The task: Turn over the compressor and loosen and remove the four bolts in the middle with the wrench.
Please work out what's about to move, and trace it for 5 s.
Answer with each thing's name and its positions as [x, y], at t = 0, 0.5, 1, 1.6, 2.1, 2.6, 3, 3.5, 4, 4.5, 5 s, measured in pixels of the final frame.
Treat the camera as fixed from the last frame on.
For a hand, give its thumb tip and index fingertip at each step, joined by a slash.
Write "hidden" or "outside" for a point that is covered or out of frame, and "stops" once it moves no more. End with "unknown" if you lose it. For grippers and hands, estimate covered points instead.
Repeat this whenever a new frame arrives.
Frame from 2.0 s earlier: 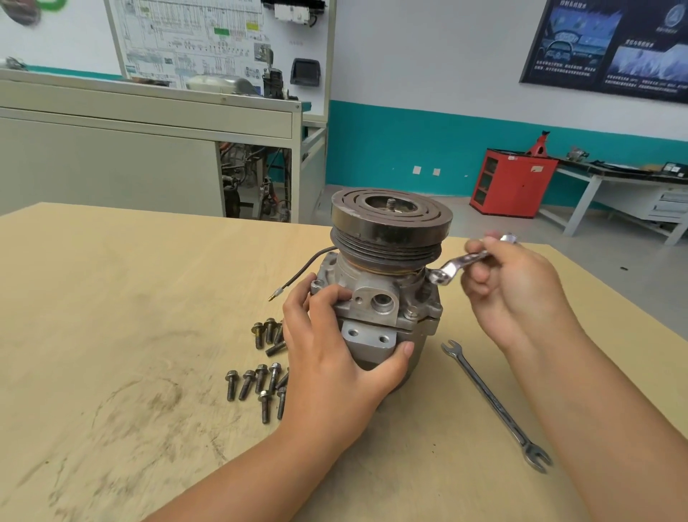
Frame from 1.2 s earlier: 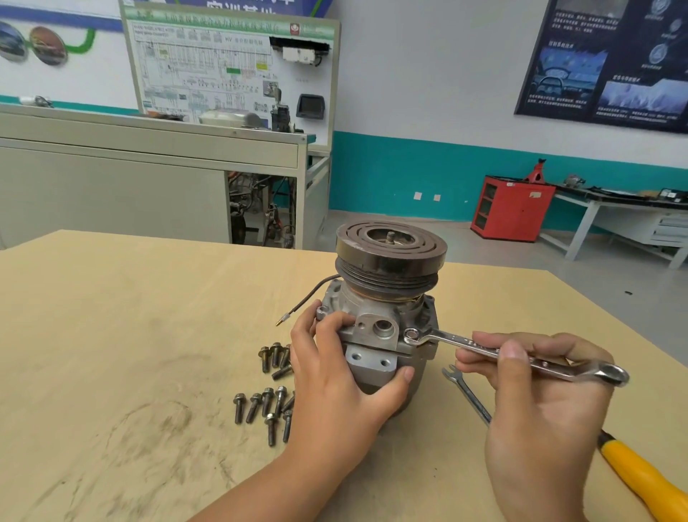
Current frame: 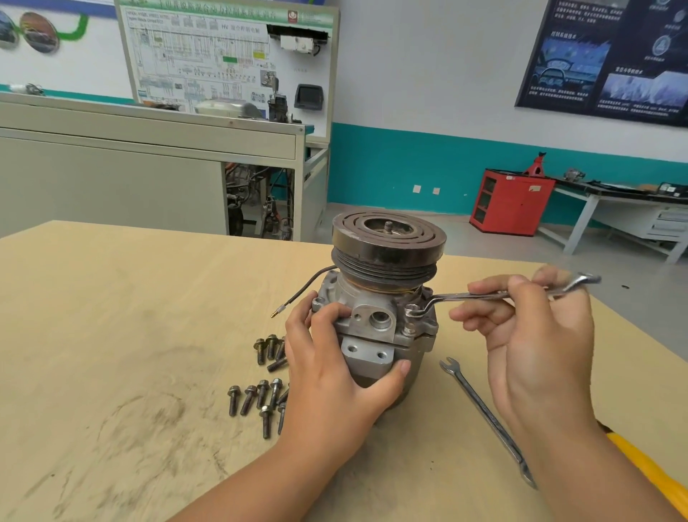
silver offset ring wrench: [492, 296] [488, 324] [453, 288] [496, 332] [459, 304] [472, 298] [493, 337] [443, 297] [460, 291] [516, 325] [498, 349]
right hand: [508, 279]/[532, 277] [499, 314]/[522, 309] [460, 268]/[466, 260] [515, 317]/[534, 315] [466, 284]/[467, 283] [484, 285]/[491, 274] [510, 327]/[528, 322] [445, 279]/[441, 279] [470, 271]/[469, 255] [537, 312]/[564, 299] [513, 340]/[535, 338]

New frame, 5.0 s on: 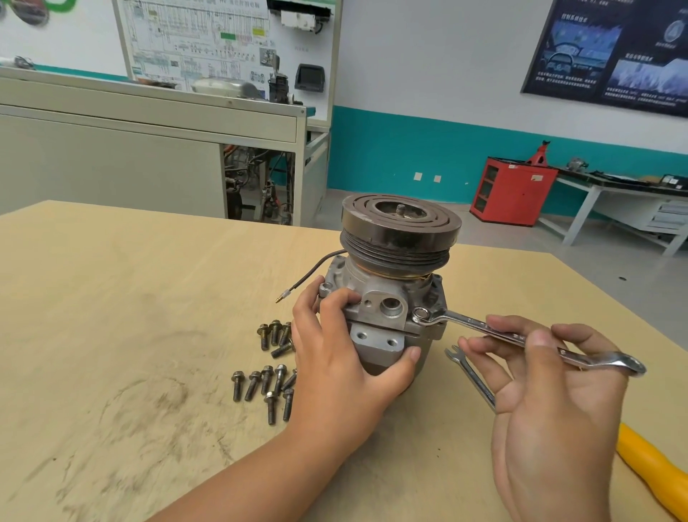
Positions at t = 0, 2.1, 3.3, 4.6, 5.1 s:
silver offset ring wrench: [514, 339] hidden [493, 360] [450, 276] [530, 327]

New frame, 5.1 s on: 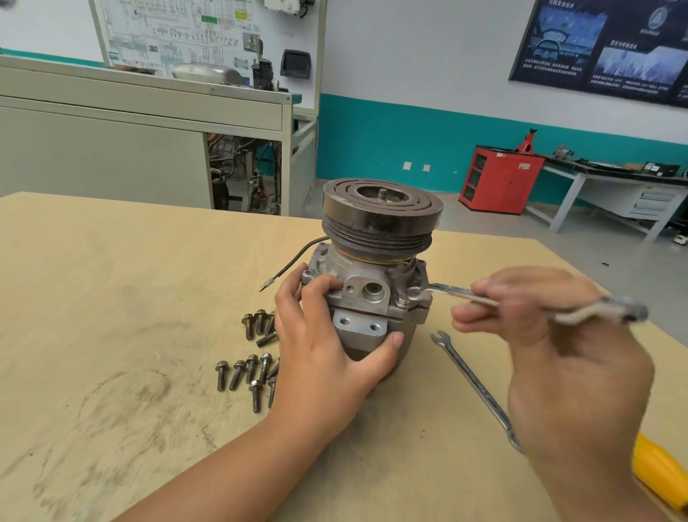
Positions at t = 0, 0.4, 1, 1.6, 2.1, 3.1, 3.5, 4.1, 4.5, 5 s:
silver offset ring wrench: [503, 305] [474, 334] [495, 298] [420, 265] [491, 249] [489, 330] [471, 281] [434, 259] [485, 256] [490, 326]
right hand: [526, 285]/[490, 290] [471, 325]/[459, 310] [531, 273]/[523, 277] [419, 234]/[414, 253] [544, 222]/[522, 240] [523, 315]/[503, 324] [490, 264]/[488, 257] [444, 226]/[440, 231] [530, 232]/[524, 249] [509, 322]/[524, 343]

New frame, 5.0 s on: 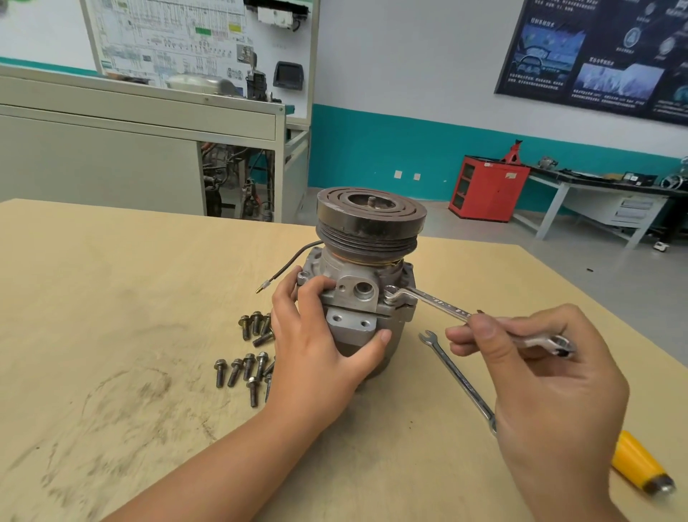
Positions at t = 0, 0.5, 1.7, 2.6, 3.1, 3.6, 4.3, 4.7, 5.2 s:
silver offset ring wrench: [464, 315] [471, 308] [466, 285] [458, 288] [424, 266] [481, 287] [417, 341] [468, 305] [410, 268]
right hand: [479, 311]/[494, 330] [480, 285]/[491, 307] [469, 282]/[452, 284] [472, 272]/[467, 282] [426, 237]/[418, 242] [509, 270]/[490, 278] [396, 348]/[403, 356] [465, 297]/[466, 310] [407, 251]/[409, 257]

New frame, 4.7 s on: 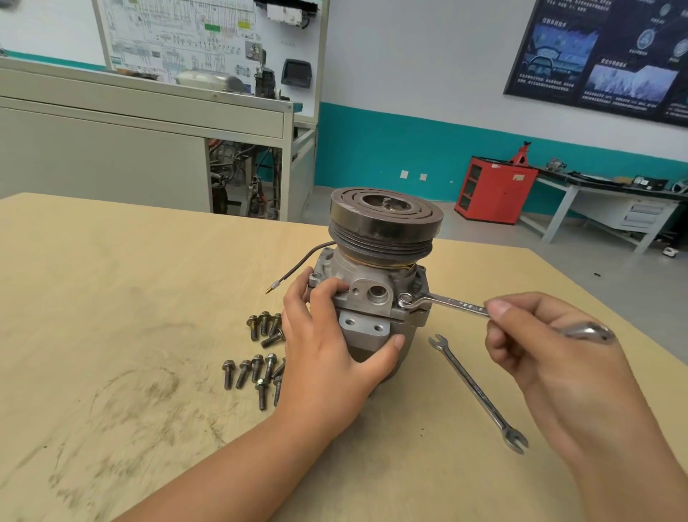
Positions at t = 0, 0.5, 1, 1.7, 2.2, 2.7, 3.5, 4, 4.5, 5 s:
silver offset ring wrench: [486, 312] [423, 271] [485, 269] [420, 331] [405, 355] [413, 332] [445, 279] [453, 261] [488, 309] [431, 333]
left hand: [408, 343]/[358, 288] [408, 349]/[360, 288] [410, 344]/[360, 288] [400, 348]/[357, 284] [384, 337]/[350, 279] [388, 337]/[357, 278] [407, 347]/[359, 286] [406, 348]/[359, 286] stops
right hand: [483, 303]/[484, 316] [420, 253]/[422, 260] [512, 242]/[502, 255] [407, 336]/[417, 349] [402, 387]/[387, 359] [379, 335]/[386, 352] [443, 261]/[445, 264] [466, 240]/[457, 243] [456, 298]/[477, 306] [414, 330]/[426, 360]

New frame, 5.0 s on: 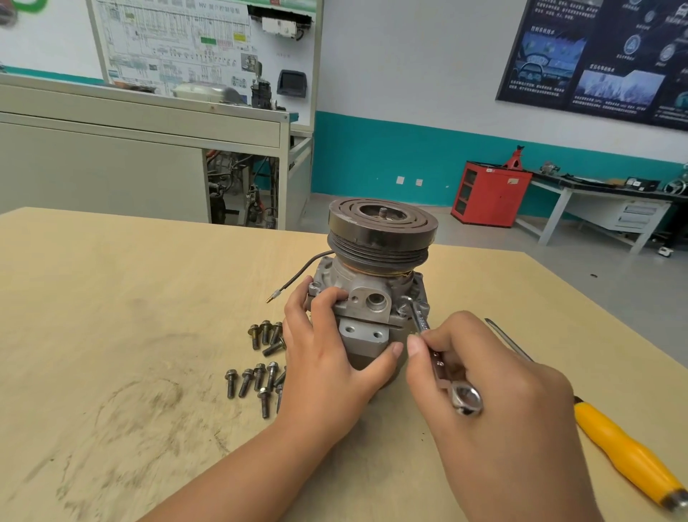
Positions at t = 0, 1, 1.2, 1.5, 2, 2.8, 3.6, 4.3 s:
silver offset ring wrench: [429, 339] [442, 282] [417, 281] [443, 260] [511, 290] [461, 336] [483, 323] [421, 279]
right hand: [413, 337]/[425, 366] [446, 280]/[449, 272] [420, 267]/[424, 267] [446, 239]/[444, 239] [538, 275]/[528, 300] [465, 332]/[468, 369] [483, 320]/[494, 335] [417, 261]/[420, 269]

